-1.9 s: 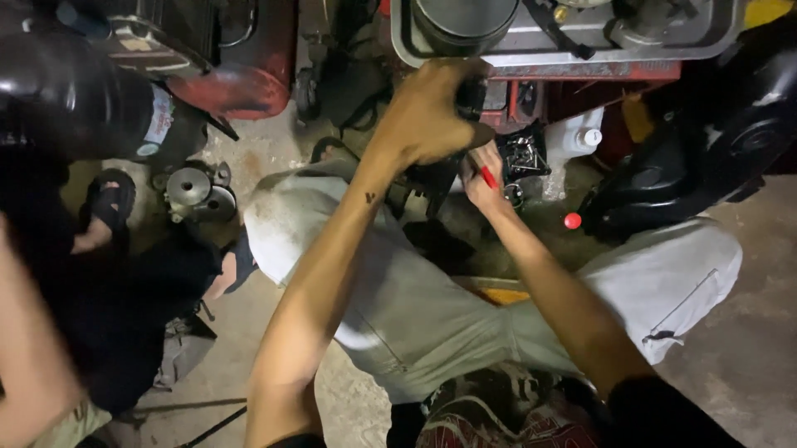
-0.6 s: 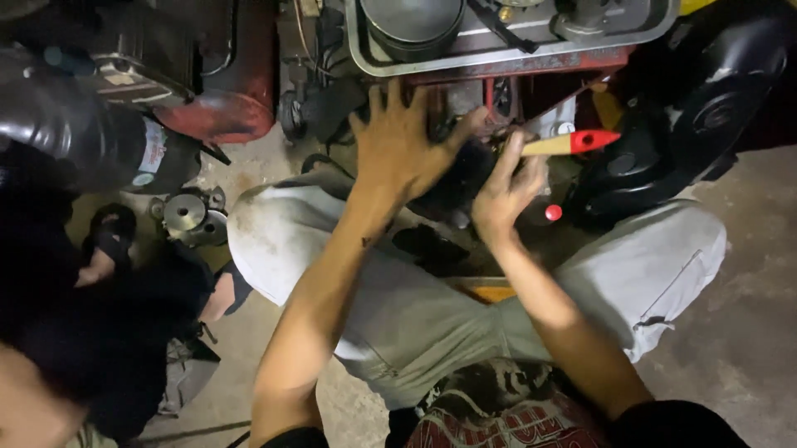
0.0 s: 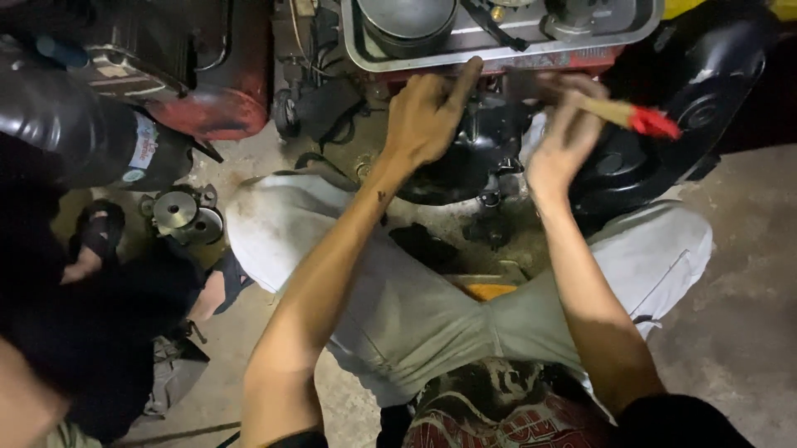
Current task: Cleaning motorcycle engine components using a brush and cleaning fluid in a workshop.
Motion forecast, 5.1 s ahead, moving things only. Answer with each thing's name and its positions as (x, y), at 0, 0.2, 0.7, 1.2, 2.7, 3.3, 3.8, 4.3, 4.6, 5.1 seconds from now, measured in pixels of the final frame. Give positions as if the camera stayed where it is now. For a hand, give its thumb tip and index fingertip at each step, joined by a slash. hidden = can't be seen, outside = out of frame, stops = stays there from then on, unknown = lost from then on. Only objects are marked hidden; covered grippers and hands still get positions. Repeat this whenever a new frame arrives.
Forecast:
wooden paintbrush with red handle tip: (585, 105) (631, 131) (588, 112) (559, 111) (569, 106) (479, 186) (530, 161) (535, 152) (437, 218) (439, 215)
glossy black engine cover: (463, 147) (467, 144) (468, 145) (467, 151) (454, 168) (453, 143) (449, 143) (446, 137) (450, 132) (452, 129)
left hand: (476, 71)/(442, 128) (474, 66)/(440, 129) (452, 68)/(434, 124) (447, 81)/(443, 125) (428, 88)/(419, 135) (424, 78)/(428, 106) (436, 65)/(434, 108) (436, 61)/(428, 102) (429, 57)/(426, 98) (432, 51)/(422, 103)
right hand: (574, 97)/(560, 86) (610, 119)/(608, 106) (560, 119)/(575, 103) (528, 107)/(530, 98) (535, 124)/(530, 108) (449, 175)/(445, 166) (497, 142)/(490, 150) (497, 159)/(486, 148) (444, 199)/(421, 186) (448, 210)/(433, 188)

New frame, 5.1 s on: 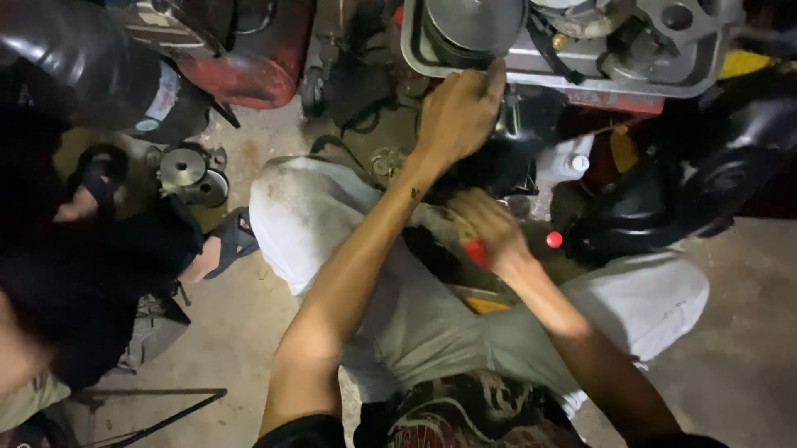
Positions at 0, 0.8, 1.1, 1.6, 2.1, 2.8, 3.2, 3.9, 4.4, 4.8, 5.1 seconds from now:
wooden paintbrush with red handle tip: (463, 227) (552, 209) (520, 212) (526, 211) (592, 185) (589, 158) (596, 148) (598, 176) (636, 161) (621, 162) (647, 163)
left hand: (499, 67)/(473, 116) (491, 65)/(472, 103) (484, 63)/(466, 101) (488, 64)/(459, 114) (487, 73)/(467, 126) (496, 79)/(475, 127) (495, 79)/(476, 128) (490, 70)/(478, 121) (487, 75)/(473, 118) (483, 68)/(460, 108) (483, 71)/(458, 119)
right hand: (472, 223)/(461, 200) (534, 201)/(534, 197) (522, 212)/(502, 195) (524, 214)/(511, 200) (566, 152)/(554, 158) (556, 129)/(557, 128) (560, 126)/(566, 125) (559, 147)/(564, 150) (592, 154)/(601, 157) (590, 168)/(607, 160) (598, 169)/(635, 160)

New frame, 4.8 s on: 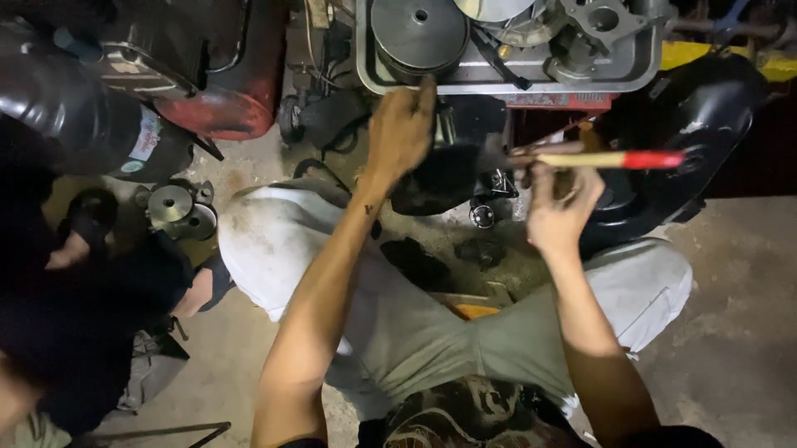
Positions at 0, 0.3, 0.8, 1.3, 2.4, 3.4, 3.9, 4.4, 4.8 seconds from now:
wooden paintbrush with red handle tip: (573, 159) (591, 159) (566, 171) (527, 173) (511, 180) (458, 212) (444, 210) (400, 226) (389, 227)
left hand: (428, 84)/(416, 123) (428, 86)/(413, 133) (427, 83)/(410, 129) (420, 80)/(403, 126) (419, 80)/(401, 127) (420, 75)/(415, 102) (421, 74)/(416, 112) stops
right hand: (545, 168)/(559, 159) (552, 168)/(584, 156) (540, 179)/(566, 175) (505, 183)/(510, 175) (504, 189)/(522, 181) (485, 210)/(485, 202) (488, 204)/(481, 197) (439, 234)/(435, 207) (425, 235)/(420, 216)

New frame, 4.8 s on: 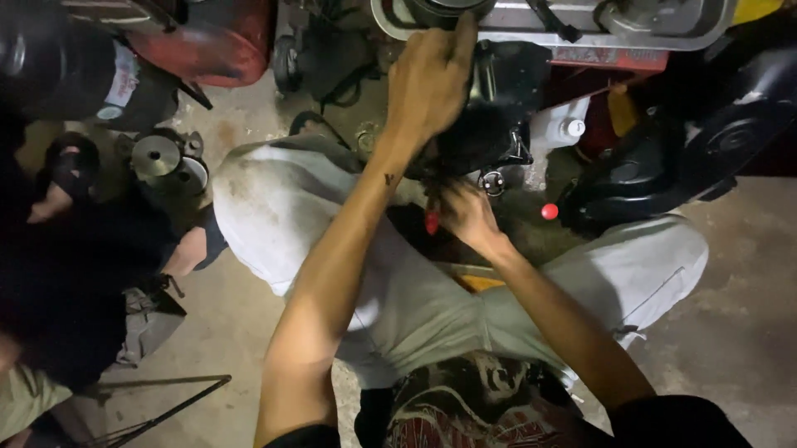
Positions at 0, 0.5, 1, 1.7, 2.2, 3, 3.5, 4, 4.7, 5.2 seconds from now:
wooden paintbrush with red handle tip: (433, 203) (433, 222) (448, 211) stops
dark dirty rag: (416, 231) (416, 231) (416, 231) (442, 236) (514, 140) (484, 165) (463, 169) (610, 105) (566, 87) (592, 82)
left hand: (469, 25)/(455, 75) (475, 31)/(461, 78) (471, 35)/(468, 36) (476, 25)/(461, 75) (486, 42)/(462, 86) (479, 40)/(449, 96) (486, 34)/(462, 89) (485, 44)/(459, 92) (474, 59)/(456, 116) (473, 71)/(448, 122)
right hand: (442, 211)/(439, 191) (449, 228)/(446, 221) (454, 214)/(450, 207) (466, 237)/(453, 223) (488, 146)/(500, 121) (456, 182)/(454, 175) (453, 173)/(419, 175) (550, 184)/(579, 147) (498, 142)/(503, 112) (480, 169)/(487, 127)

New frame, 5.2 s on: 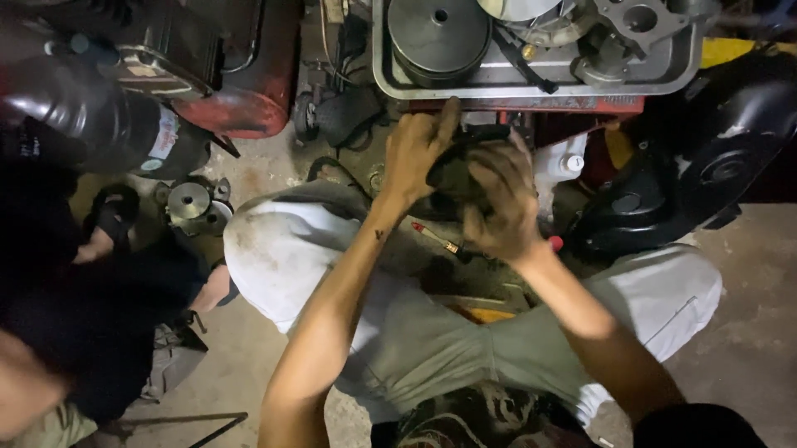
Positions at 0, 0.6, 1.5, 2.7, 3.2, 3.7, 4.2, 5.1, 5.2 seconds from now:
glossy black engine cover: (463, 152) (473, 156) (478, 161) (465, 157) (466, 155) (466, 150) (475, 147) (478, 144) (481, 146)
dark dirty rag: (471, 180) (484, 196) (455, 214) (438, 202) (435, 204) (437, 192) hidden hidden hidden
left hand: (452, 113)/(434, 159) (452, 114)/(434, 161) (451, 109)/(433, 142) (453, 95)/(437, 133) (453, 91)/(439, 129) (447, 90)/(438, 123) (450, 87)/(442, 118) (453, 87)/(451, 114) (454, 85)/(446, 132)
right hand: (460, 205)/(466, 165) (468, 209)/(473, 175) (445, 214)/(438, 203) (414, 218)/(394, 208) (401, 226)/(390, 205) (407, 223)/(397, 207) (385, 218)/(380, 201) (400, 218)/(393, 201) (417, 219)/(413, 202)

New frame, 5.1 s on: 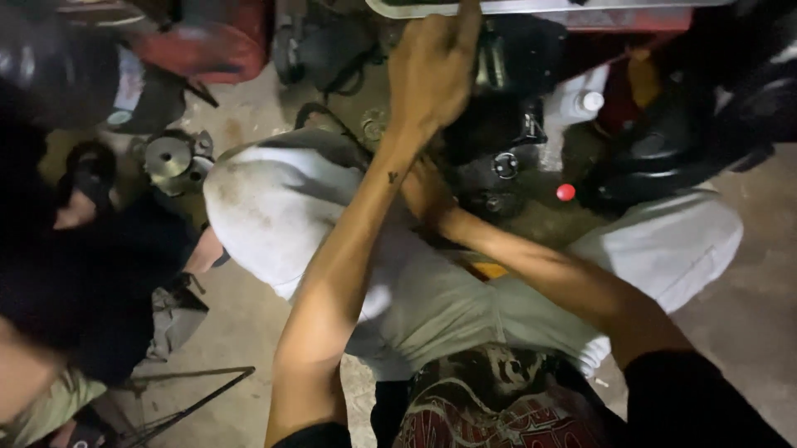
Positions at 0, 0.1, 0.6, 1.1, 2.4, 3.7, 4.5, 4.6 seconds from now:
glossy black engine cover: (498, 85) (502, 86) (490, 89) (490, 96) (484, 96) stops
left hand: (474, 9)/(467, 50) (476, 6)/(460, 71) (468, 5)/(450, 69) (479, 15)/(462, 74) (443, 16)/(438, 62) (463, 16)/(441, 76) (457, 11)/(433, 78) (452, 9)/(430, 76)
right hand: (402, 177)/(394, 159) (419, 178)/(415, 161) (402, 184)/(393, 172) (394, 178)/(384, 164) (508, 159)/(507, 108) (529, 135)/(541, 114) (517, 126)/(524, 111) (528, 122)/(529, 106)

